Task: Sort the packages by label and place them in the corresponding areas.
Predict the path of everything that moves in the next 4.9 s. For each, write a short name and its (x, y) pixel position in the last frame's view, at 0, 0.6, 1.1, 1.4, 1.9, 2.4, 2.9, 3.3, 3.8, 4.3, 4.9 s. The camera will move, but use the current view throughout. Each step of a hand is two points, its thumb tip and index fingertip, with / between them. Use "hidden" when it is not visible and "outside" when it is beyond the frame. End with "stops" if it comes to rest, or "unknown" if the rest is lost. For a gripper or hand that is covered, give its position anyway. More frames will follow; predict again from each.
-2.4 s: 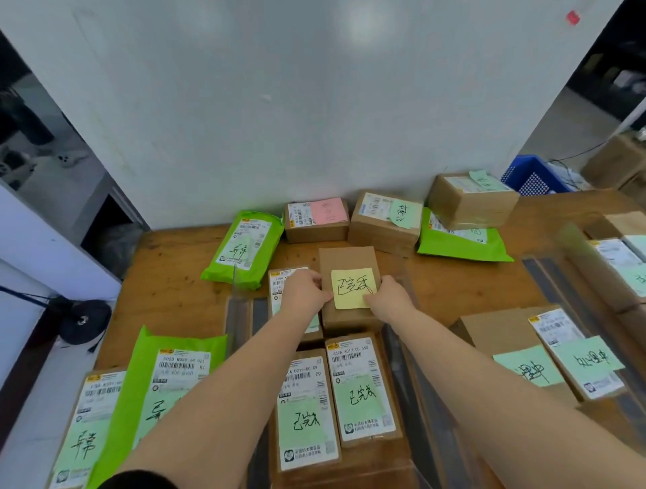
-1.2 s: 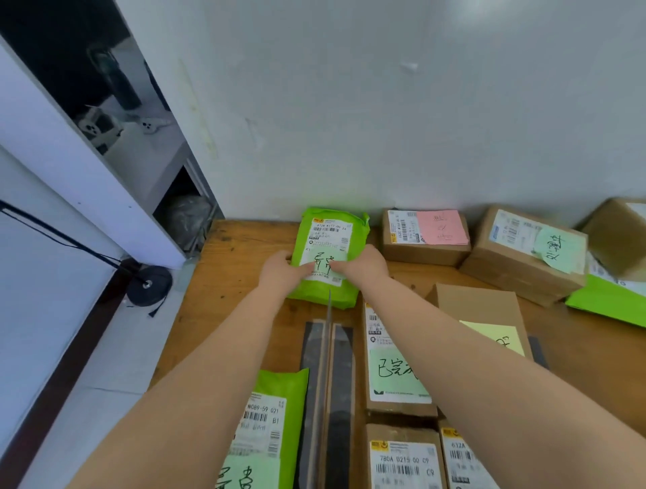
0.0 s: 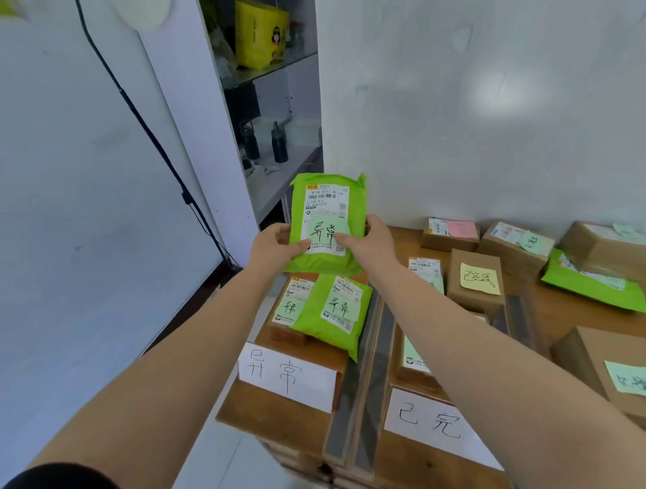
small green mailer bag marked 异常: (327, 223) (315, 235) (317, 253) (321, 257) stops
cardboard box with green 处理中 note: (517, 247) (517, 247) (517, 247) (517, 247) (517, 247) (517, 247) (517, 247) (517, 247) (514, 247) (531, 228) (618, 220)
left hand: (310, 239)/(296, 228) (299, 243)/(294, 237) (303, 259)/(299, 255) (308, 268)/(301, 262) (344, 228)/(337, 217) (481, 272)/(471, 248) (528, 257)/(517, 239) (527, 241)/(511, 233) (514, 244)/(491, 244) (519, 224)/(510, 221) (592, 214)/(579, 207)
right hand: (334, 234)/(348, 221) (314, 242)/(328, 234) (314, 260)/(333, 252) (322, 266)/(336, 262) (374, 233)/(386, 221) (539, 287)/(542, 256) (579, 270)/(575, 248) (549, 247)/(553, 234) (520, 247)/(533, 240) (536, 231)/(550, 232) outside

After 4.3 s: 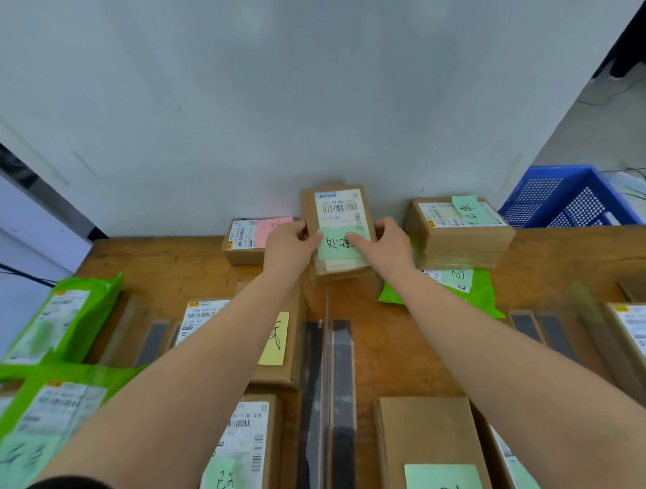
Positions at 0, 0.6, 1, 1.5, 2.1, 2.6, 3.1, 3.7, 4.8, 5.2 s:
cardboard box with green 处理中 note: (340, 230) (355, 285) outside outside (510, 335) (404, 318) (409, 351) stops
cardboard box with green 异常 note: (458, 231) (458, 231) (458, 231) (458, 231) (458, 231) (458, 231) (458, 231) (458, 231) (440, 221) (265, 464)
left hand: (319, 229)/(314, 222) (301, 286)/(295, 260) outside outside (484, 336)/(445, 302) (379, 310)/(366, 295) (381, 346)/(377, 339) (438, 262)/(407, 240) (461, 240)/(395, 198) outside
right hand: (347, 233)/(368, 230) (399, 272)/(422, 273) outside outside (550, 331)/(557, 324) (426, 321)/(436, 318) (432, 356)/(448, 355) (473, 262)/(492, 245) (508, 243)/(525, 228) outside/(359, 386)

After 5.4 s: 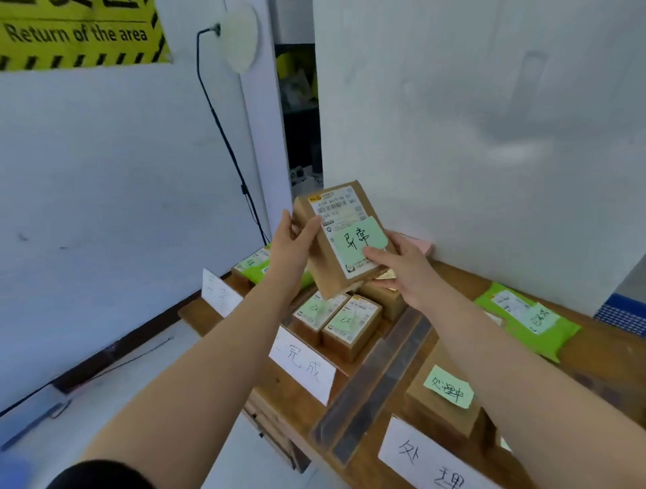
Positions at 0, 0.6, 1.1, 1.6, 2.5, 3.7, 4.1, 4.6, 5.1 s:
cardboard box with green 异常 note: (343, 237) (143, 257) (171, 223) (251, 202) (321, 231) (322, 240) stops
small cardboard box with pink note: (416, 245) (416, 245) (416, 245) (416, 245) (416, 245) (416, 245) (406, 247) (407, 249) (402, 222)
left hand: (320, 219)/(309, 217) (131, 260)/(125, 233) (161, 224)/(158, 205) (242, 198)/(247, 193) (313, 225)/(319, 223) (347, 219)/(354, 211) (384, 239)/(384, 234) (393, 239)/(385, 235) (373, 203)/(369, 199)
right hand: (360, 252)/(368, 232) (155, 264)/(168, 252) (185, 225)/(195, 227) (256, 204)/(269, 204) (328, 233)/(336, 239) (362, 228)/(378, 223) (406, 239)/(413, 241) (414, 243)/(426, 244) (398, 219)/(428, 219)

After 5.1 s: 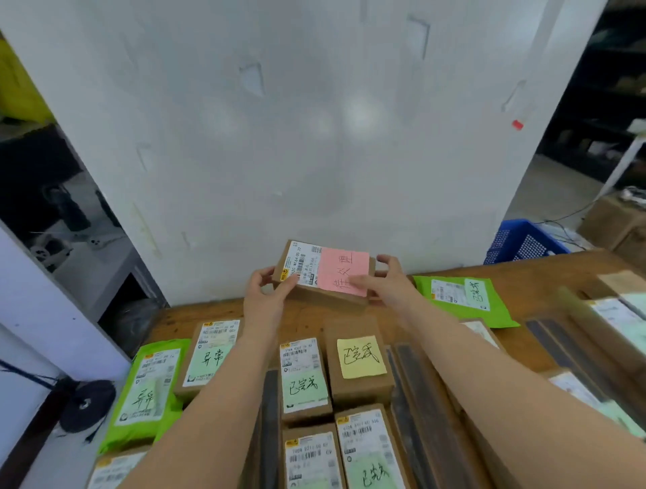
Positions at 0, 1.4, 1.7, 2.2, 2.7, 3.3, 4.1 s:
small cardboard box with pink note: (325, 271) outside outside outside outside outside hidden

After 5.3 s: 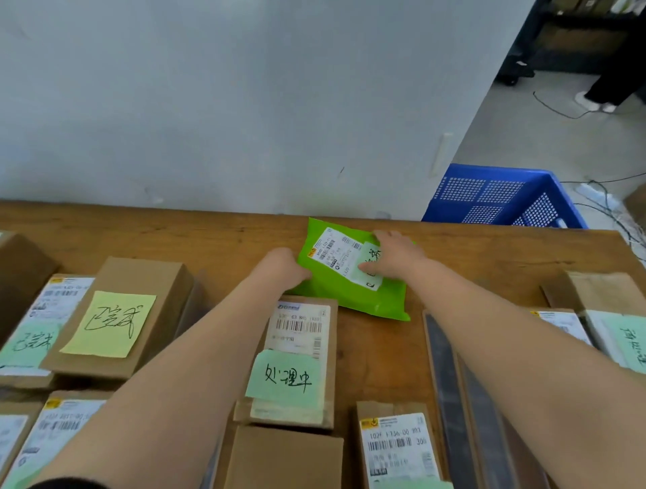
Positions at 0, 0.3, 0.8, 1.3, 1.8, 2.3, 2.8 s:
green mailer bag marked 已完成: (350, 268) (355, 274) (384, 209) outside hidden hidden outside
left hand: (311, 272)/(296, 267) (318, 265)/(312, 261) (341, 226)/(288, 196) outside unknown
right hand: (359, 266)/(375, 233) (360, 273)/(383, 259) (407, 214)/(421, 196) outside unknown

